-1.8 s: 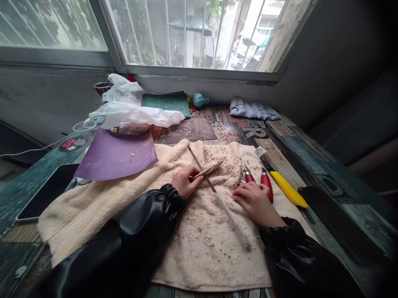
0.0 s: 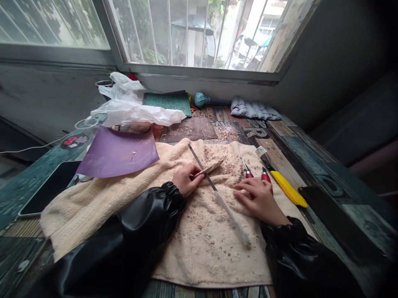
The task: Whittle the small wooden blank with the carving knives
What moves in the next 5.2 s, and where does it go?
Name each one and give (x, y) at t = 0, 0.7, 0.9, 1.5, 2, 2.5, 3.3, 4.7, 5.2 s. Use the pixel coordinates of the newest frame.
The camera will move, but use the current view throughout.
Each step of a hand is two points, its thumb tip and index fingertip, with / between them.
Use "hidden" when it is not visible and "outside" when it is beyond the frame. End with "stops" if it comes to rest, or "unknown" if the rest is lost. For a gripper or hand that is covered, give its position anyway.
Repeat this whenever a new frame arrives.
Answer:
right hand: (236, 192)/(235, 189) (243, 183)/(245, 188) (241, 186)/(243, 190) (235, 193)/(236, 195) (227, 194)/(225, 196) (243, 185)/(244, 188) (230, 186)/(231, 189) (228, 197)/(225, 195) (240, 188)/(239, 190)

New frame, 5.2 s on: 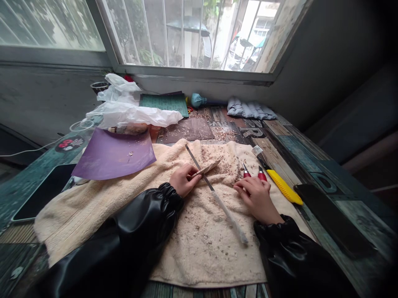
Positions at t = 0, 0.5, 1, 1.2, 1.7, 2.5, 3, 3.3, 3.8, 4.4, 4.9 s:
right hand: (237, 187)/(235, 189) (230, 196)/(230, 197) (231, 193)/(230, 195) (230, 193)/(231, 196) (237, 189)/(236, 193) (233, 194)/(232, 195) (225, 207)/(221, 197) (221, 204)/(219, 204) (221, 200)/(219, 205) (215, 197)/(213, 203) (216, 203)/(214, 210)

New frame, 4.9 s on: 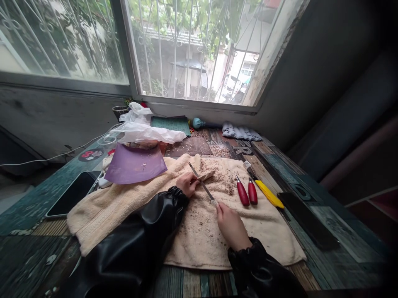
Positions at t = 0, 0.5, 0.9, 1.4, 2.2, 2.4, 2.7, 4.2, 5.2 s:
long thin metal file with pale handle: (214, 201) (211, 197) (209, 194) (208, 194) (211, 197) (206, 187) (212, 195) (206, 190) (210, 193)
right hand: (217, 204)/(214, 211) (215, 201)/(213, 207) (213, 200)/(212, 205) (213, 199)/(211, 205) (213, 197)/(211, 203) (211, 194)/(210, 199) (214, 198)/(212, 203) (209, 192)/(207, 197) (212, 197)/(210, 203)

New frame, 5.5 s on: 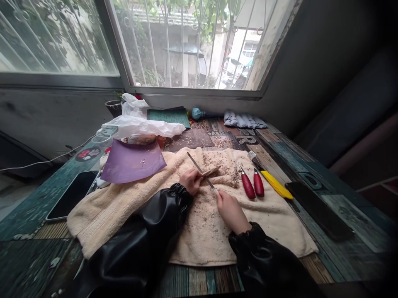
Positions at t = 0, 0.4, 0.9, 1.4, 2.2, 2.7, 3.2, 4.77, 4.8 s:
long thin metal file with pale handle: (215, 190) (213, 187) (210, 183) (208, 183) (208, 184) (216, 196) (208, 182) (217, 180) (221, 174)
right hand: (214, 190)/(213, 196) (214, 189)/(212, 195) (215, 189)/(213, 195) (212, 187)/(210, 192) (216, 193)/(214, 199) (217, 195)/(215, 202) (217, 194)/(214, 199) (220, 182)/(218, 186) (222, 181)/(220, 184)

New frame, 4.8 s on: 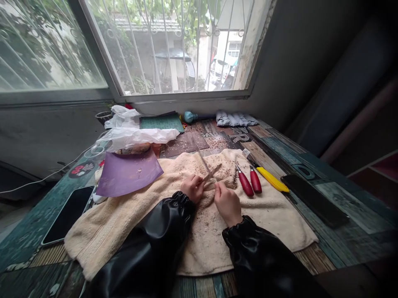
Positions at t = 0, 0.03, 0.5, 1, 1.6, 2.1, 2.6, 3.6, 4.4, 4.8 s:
long thin metal file with pale handle: (215, 182) (218, 176) (224, 160) (228, 164) (232, 163) (231, 163) (232, 163) (223, 168) (216, 181) (215, 182)
right hand: (218, 184)/(217, 188) (220, 183)/(218, 186) (226, 164)/(224, 172) (226, 169)/(227, 174) (225, 171)/(226, 174) (225, 171)/(225, 174) (225, 171)/(226, 174) (224, 175)/(222, 177) (221, 187)/(220, 193) (221, 188)/(219, 194)

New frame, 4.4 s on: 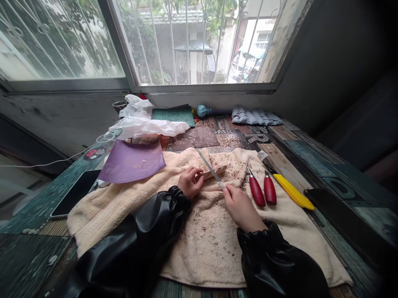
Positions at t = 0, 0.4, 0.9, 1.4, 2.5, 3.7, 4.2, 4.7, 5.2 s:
long thin metal file with pale handle: (221, 183) (220, 184) (218, 187) (215, 186) (216, 191) (209, 181) (213, 191) (215, 190) (208, 183)
right hand: (226, 190)/(223, 197) (225, 191)/(222, 198) (223, 193)/(220, 198) (218, 191)/(217, 197) (217, 194)/(216, 201) (215, 191)/(213, 197) (215, 193)/(213, 200) (215, 192)/(213, 200) (212, 189)/(210, 195)

